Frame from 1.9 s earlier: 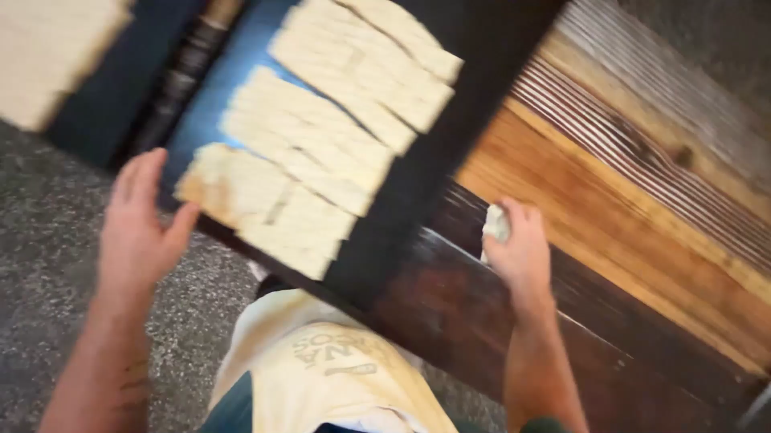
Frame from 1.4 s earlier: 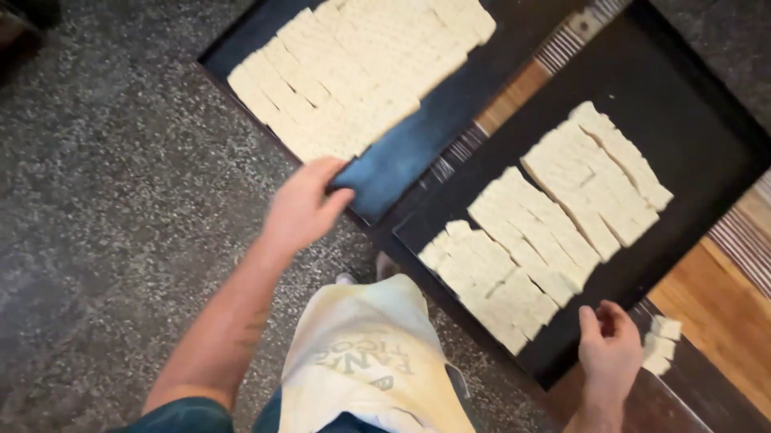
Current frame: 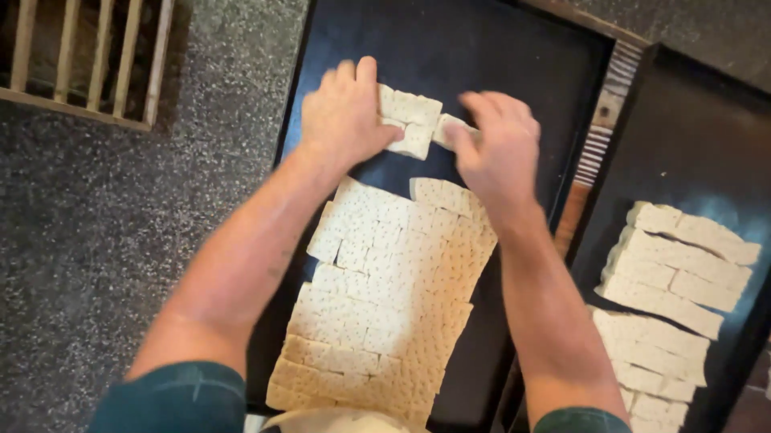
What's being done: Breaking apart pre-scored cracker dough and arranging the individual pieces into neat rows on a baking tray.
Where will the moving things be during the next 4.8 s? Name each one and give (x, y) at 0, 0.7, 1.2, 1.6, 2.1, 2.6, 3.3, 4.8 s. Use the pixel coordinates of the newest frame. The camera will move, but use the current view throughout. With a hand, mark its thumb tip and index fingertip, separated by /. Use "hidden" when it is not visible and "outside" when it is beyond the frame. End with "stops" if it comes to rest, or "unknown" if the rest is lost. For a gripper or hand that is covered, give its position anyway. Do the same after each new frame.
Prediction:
square dough piece: (417, 111) (407, 48) outside outside outside outside stops
square dough piece: (412, 141) (408, 96) (415, 17) (430, 61) stops
short dough strip: (455, 132) (453, 133) (453, 133) (453, 133) (453, 133) (489, 139) (520, 28) (563, 50)
rectangular dough piece: hidden (369, 149) (369, 149) (369, 149) (369, 149) (369, 149) (369, 149) (362, 70)
left hand: (402, 137)/(369, 79) (361, 41)/(366, 21) outside outside outside (455, 123)/(460, 113) (466, 17)/(471, 18) (343, 91)/(340, 45)
right hand: (453, 125)/(465, 99) (401, 58)/(411, 33) (395, 15)/outside (415, 7)/outside (425, 5)/outside (485, 166)/(498, 126) (515, 46)/(531, 13) (358, 94)/(355, 20)

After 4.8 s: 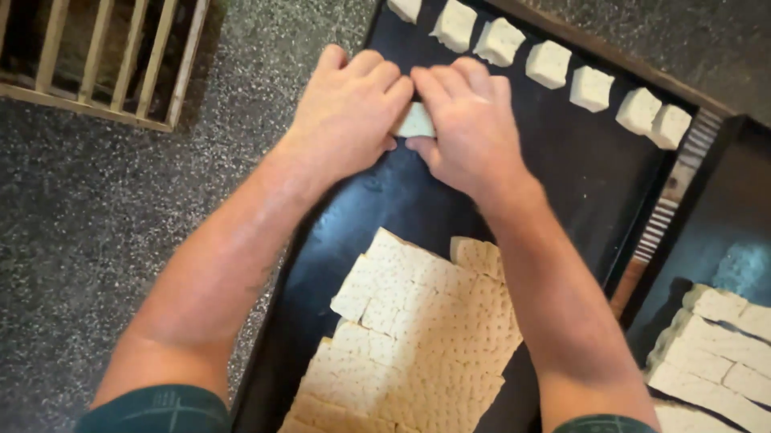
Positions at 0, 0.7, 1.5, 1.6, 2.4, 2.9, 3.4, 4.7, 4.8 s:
rectangular dough piece: (413, 120) (485, 101) (487, 95) stops
short scored dough strip: (477, 256) (477, 256) (510, 220) (517, 209) (591, 144) (576, 137) stops
scored dough strip: hidden hidden (468, 282) (468, 282) (468, 282) (468, 282) (468, 282) (445, 146) (444, 145)
left hand: (390, 141)/(395, 95) (445, 67)/(444, 68) (478, 243)/(496, 195) (488, 213)/(507, 188) (589, 175)/(629, 140) (562, 135)/(627, 92) (497, 196)/(496, 166) (374, 109)/(365, 119) (369, 104)/(359, 119)
right hand: (408, 148)/(416, 72) (479, 119)/(493, 79) (515, 261)/(545, 209) (519, 230)/(545, 200) (603, 178)/(645, 136) (616, 183)/(658, 140) (570, 223)/(599, 188) (388, 152)/(413, 102) (391, 146)/(412, 105)

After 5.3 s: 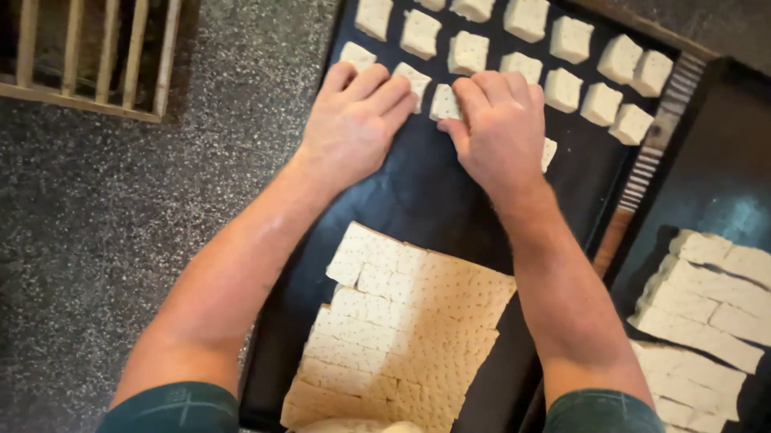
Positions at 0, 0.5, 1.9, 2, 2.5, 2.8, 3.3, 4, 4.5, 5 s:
scored dough strip: (482, 120) (508, 127) (494, 118) stops
scored dough strip: (428, 263) (428, 263) (428, 263) (425, 258) (428, 232) (430, 230) (432, 229) (407, 145) (454, 169) (482, 169)
left hand: (402, 104)/(405, 100) (481, 166)/(508, 121) (412, 247)/(415, 226) (400, 266)/(406, 244) (376, 244)/(383, 209) (348, 245)/(376, 180) (367, 234)/(381, 196) (325, 110)/(316, 121) (380, 142)/(375, 145) (465, 189)/(477, 173)
right hand: (441, 128)/(461, 90) (487, 153)/(529, 107) (485, 275)/(504, 245) (464, 284)/(473, 263) (476, 277)/(493, 243) (477, 279)/(496, 232) (490, 276)/(501, 234) (348, 157)/(363, 102) (424, 171)/(432, 140) (473, 200)/(501, 154)

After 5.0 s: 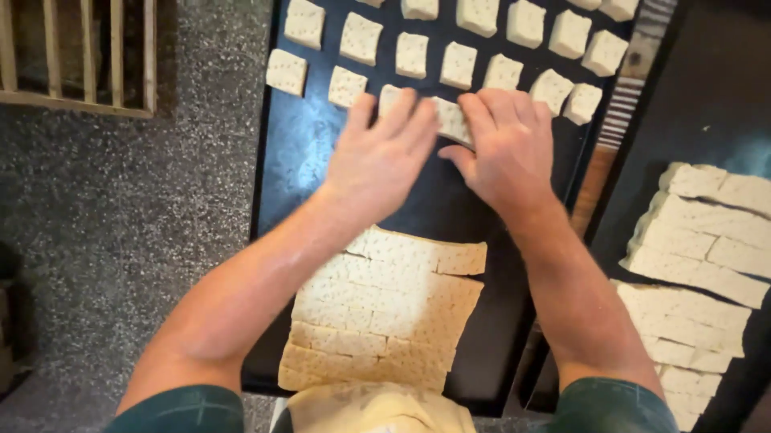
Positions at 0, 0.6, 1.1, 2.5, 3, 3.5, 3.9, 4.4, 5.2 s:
scored dough strip: (416, 251) (416, 251) (416, 251) (373, 160) (371, 148) (430, 162) (435, 166) (430, 161) (425, 163)
left hand: (423, 135)/(435, 117) (475, 190)/(504, 132) (479, 200)/(510, 141) (301, 142)/(296, 137) (257, 120)/(258, 139) (338, 166)/(345, 152) (406, 186)/(419, 169) (468, 203)/(488, 185) (362, 270)/(372, 250)
right hand: (445, 152)/(465, 99) (518, 174)/(543, 120) (544, 180)/(576, 149) (404, 192)/(427, 166) (314, 162)/(319, 121) (381, 182)/(395, 134) (433, 197)/(452, 150) (496, 204)/(520, 172) (447, 297)/(465, 260)

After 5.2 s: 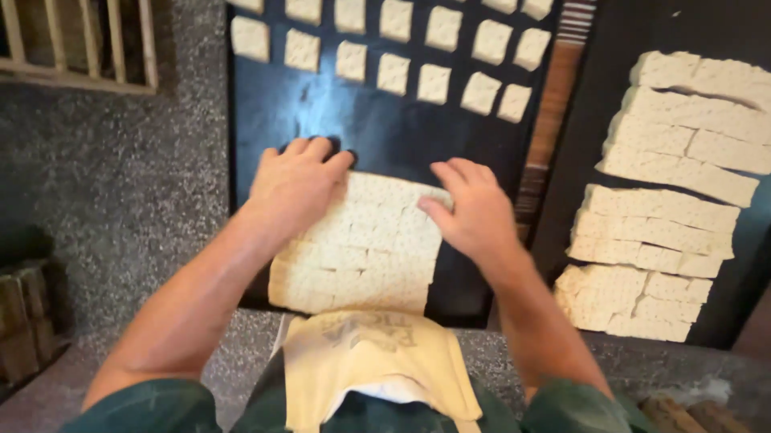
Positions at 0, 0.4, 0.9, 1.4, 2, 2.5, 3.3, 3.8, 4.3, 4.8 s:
scored dough strip: (379, 192) (377, 158) (318, 99) (349, 116) (390, 118) (389, 114) stops
scored dough strip: hidden (368, 213) (368, 213) (368, 213) (368, 213) (368, 213) (368, 213) (367, 186) (312, 150) (345, 159)
left hand: (339, 179)/(348, 161) (336, 176)/(338, 136) (254, 112)/(231, 65) (226, 79)/(223, 96) (333, 114)/(334, 106) (421, 146)/(436, 128) (355, 203)/(364, 167) (324, 191)/(320, 177) (246, 161)/(224, 114) (217, 137)/(215, 144)
right hand: (423, 203)/(437, 164) (408, 188)/(420, 159) (355, 145)/(358, 90) (299, 128)/(287, 72) (373, 133)/(391, 95) (444, 148)/(462, 114) (468, 206)/(488, 167) (399, 205)/(408, 193) (343, 187)/(346, 142) (278, 161)/(283, 126)

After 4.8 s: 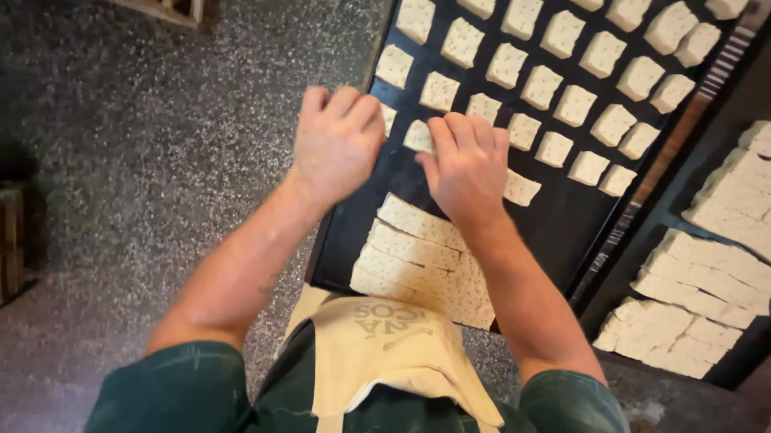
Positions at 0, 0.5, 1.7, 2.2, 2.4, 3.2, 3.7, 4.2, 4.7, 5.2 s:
scored dough strip: (464, 162) (488, 168) (502, 175) stops
scored dough strip: (428, 226) (428, 226) (428, 226) (450, 231) (459, 218) (444, 201) (464, 203) (490, 212) stops
left hand: (381, 121)/(372, 127) (482, 167)/(478, 163) (563, 244)/(592, 226) (424, 225)/(429, 214) (410, 224)/(429, 193) (363, 159)/(349, 163) (461, 210)/(448, 211) (508, 237)/(504, 228) (575, 265)/(582, 253) (416, 255)/(419, 242)
right hand: (413, 153)/(434, 121) (488, 179)/(509, 158) (587, 238)/(623, 206) (491, 244)/(501, 234) (490, 249)/(514, 219) (399, 188)/(412, 166) (462, 220)/(483, 196) (517, 247)/(545, 220) (579, 266)/(592, 246) (494, 291)/(512, 261)

